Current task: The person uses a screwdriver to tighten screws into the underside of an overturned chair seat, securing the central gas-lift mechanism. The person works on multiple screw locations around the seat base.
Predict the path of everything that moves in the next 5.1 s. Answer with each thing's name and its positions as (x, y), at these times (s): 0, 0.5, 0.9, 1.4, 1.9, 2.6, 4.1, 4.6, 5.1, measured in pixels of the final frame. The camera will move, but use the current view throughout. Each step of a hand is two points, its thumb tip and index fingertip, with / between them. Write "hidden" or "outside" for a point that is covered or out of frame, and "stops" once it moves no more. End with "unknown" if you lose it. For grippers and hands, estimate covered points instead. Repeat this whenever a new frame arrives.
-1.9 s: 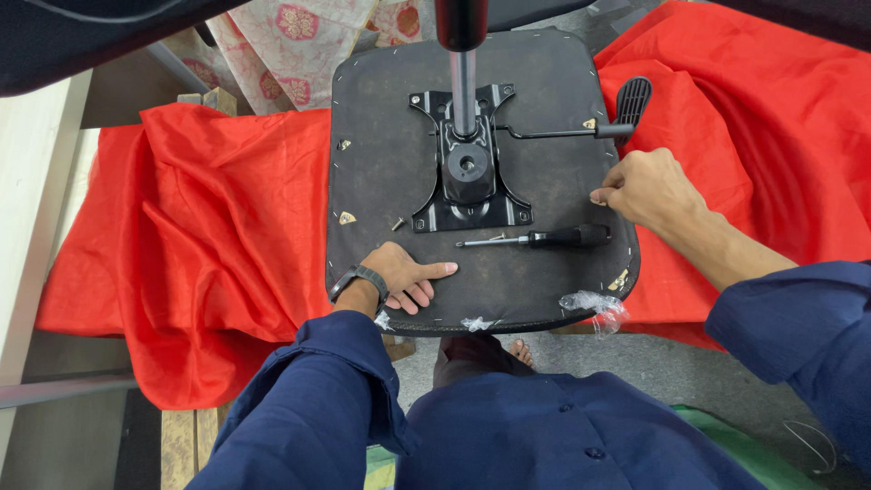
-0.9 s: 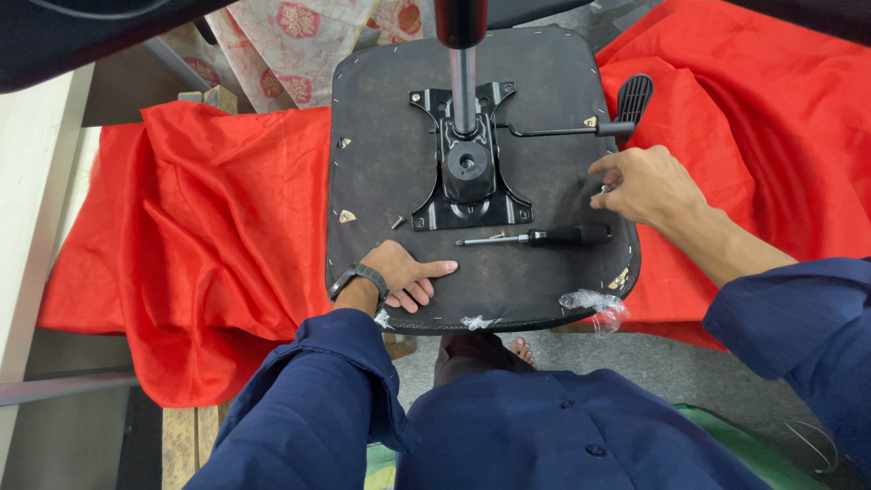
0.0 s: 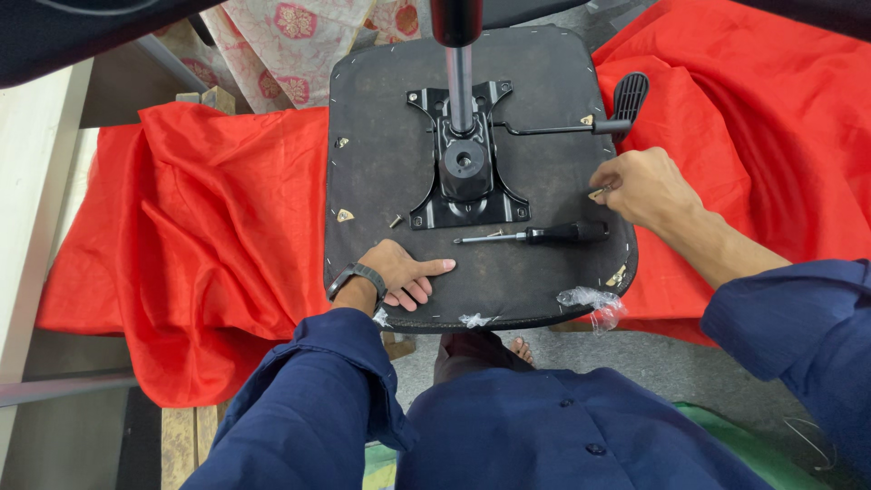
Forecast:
right hand: (599, 195)/(594, 182) (598, 196)/(597, 183) (598, 194)/(600, 190) (595, 201)/(599, 182) (604, 193)/(592, 183) (594, 195)/(602, 178) (596, 192)/(602, 183) (600, 196)/(602, 182) (591, 195)/(615, 172)

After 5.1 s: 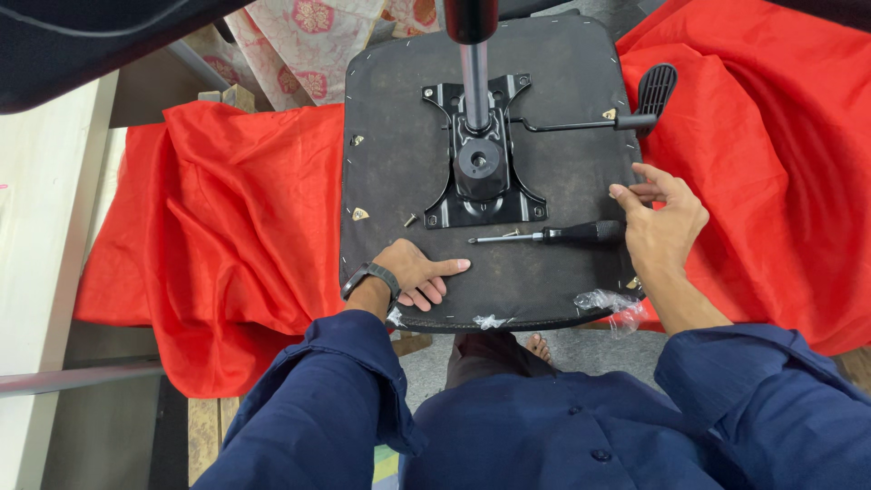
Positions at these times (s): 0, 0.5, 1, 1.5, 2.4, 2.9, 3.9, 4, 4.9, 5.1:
right hand: (613, 190)/(638, 166) (623, 190)/(636, 159) (614, 188)/(628, 169) (613, 189)/(634, 169) (615, 190)/(630, 178) (620, 192)/(631, 176) (619, 193)/(624, 180) stops

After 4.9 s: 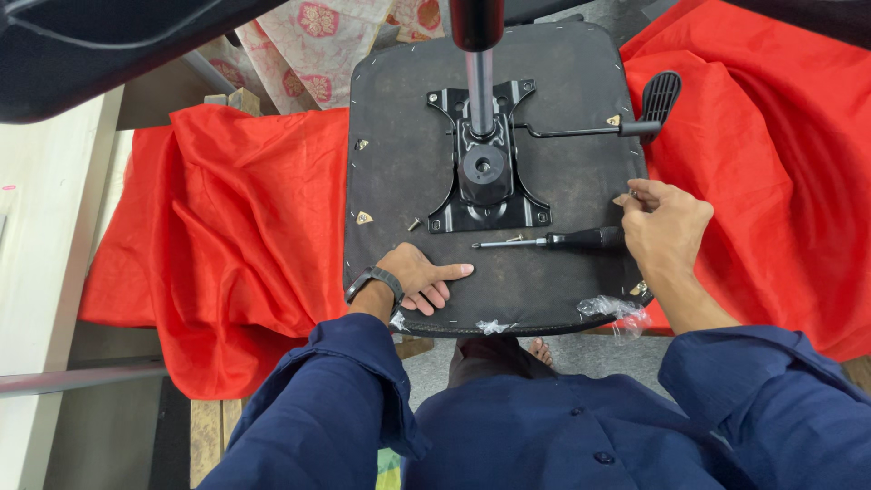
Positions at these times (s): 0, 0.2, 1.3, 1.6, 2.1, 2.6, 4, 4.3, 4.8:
right hand: (623, 197)/(634, 183) (625, 198)/(628, 186) (620, 201)/(630, 196) (624, 201)/(620, 193) (634, 203)/(618, 204) (617, 197)/(634, 210) (618, 200)/(638, 209) (629, 193)/(631, 196) (617, 197)/(621, 181)

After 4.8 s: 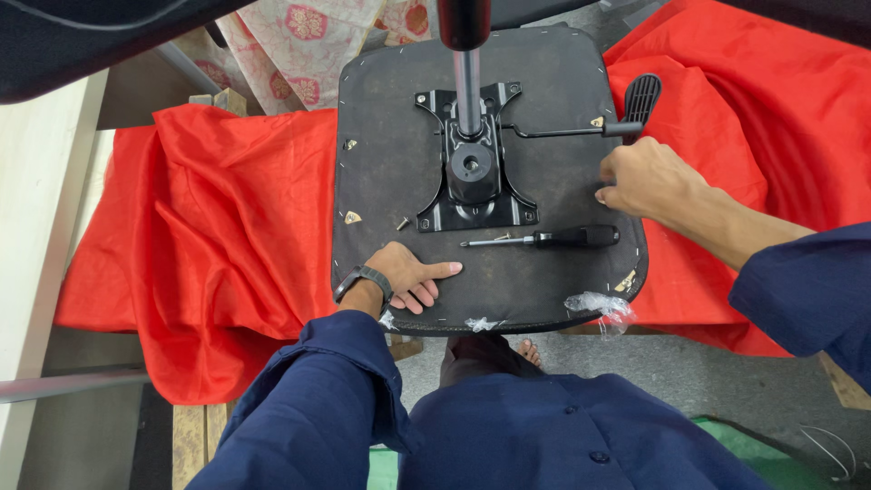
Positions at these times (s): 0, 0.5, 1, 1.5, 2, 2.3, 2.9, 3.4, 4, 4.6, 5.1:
right hand: (605, 195)/(608, 180) (611, 197)/(603, 193) (612, 199)/(608, 195) (605, 201)/(613, 191) (605, 199)/(615, 194) (618, 201)/(607, 198) (616, 197)/(604, 193) stops

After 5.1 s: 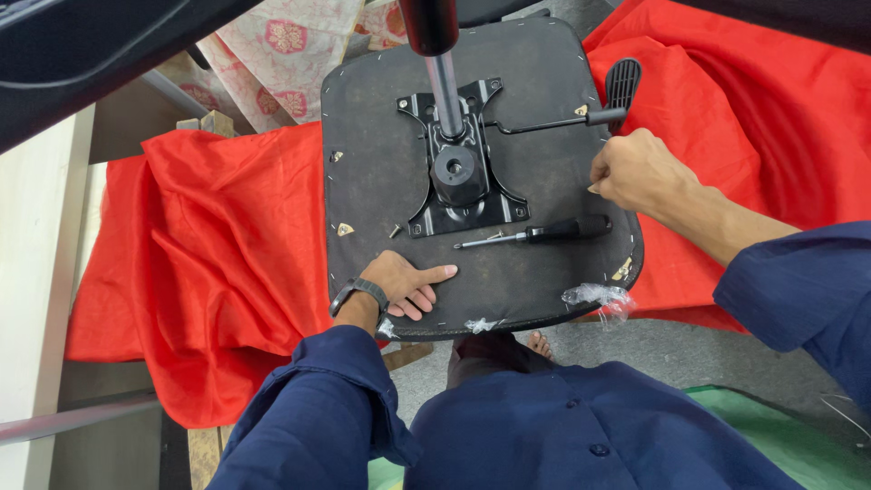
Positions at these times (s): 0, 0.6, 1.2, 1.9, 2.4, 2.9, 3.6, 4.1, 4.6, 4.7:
small metal screw: hidden hidden hidden (587, 193) (599, 185) (596, 177) (603, 175) stops
left hand: (455, 273)/(426, 301) (453, 271)/(424, 301) (445, 265)/(417, 295) (436, 268)/(408, 268) (459, 271)/(431, 270) (466, 274)/(437, 274) (473, 268)/(443, 284) stops
right hand: (601, 188)/(599, 180) (600, 184)/(593, 182) (577, 176)/(579, 167) (579, 198)/(589, 194) (590, 191)/(603, 183) (584, 182)/(600, 177) (590, 174)/(602, 169) (604, 177)/(608, 173) stops

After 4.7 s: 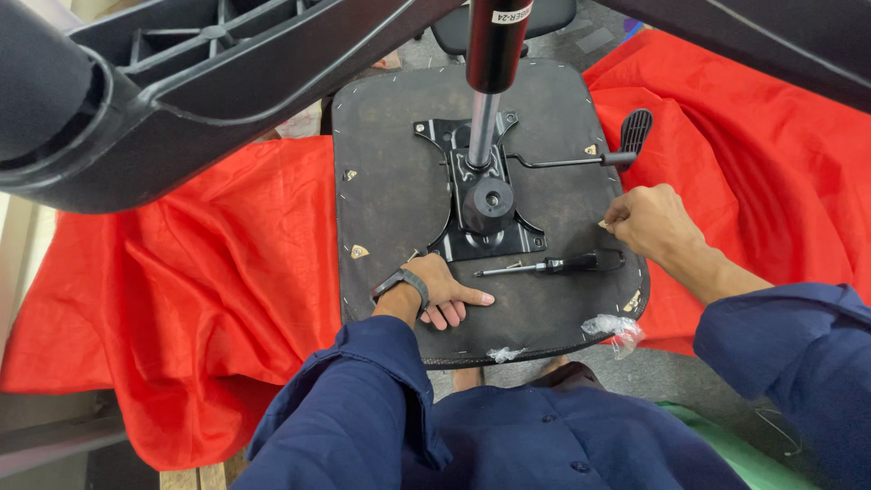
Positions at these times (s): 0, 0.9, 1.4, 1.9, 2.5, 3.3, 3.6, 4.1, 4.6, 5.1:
right hand: (612, 225)/(608, 219) (603, 213)/(608, 216) (606, 223)/(610, 218) (606, 226)/(605, 210) (606, 226)/(606, 216) (605, 222)/(609, 215) (629, 218)/(606, 216) (610, 224)/(617, 221) (601, 225)/(606, 204) (603, 218)/(613, 202)

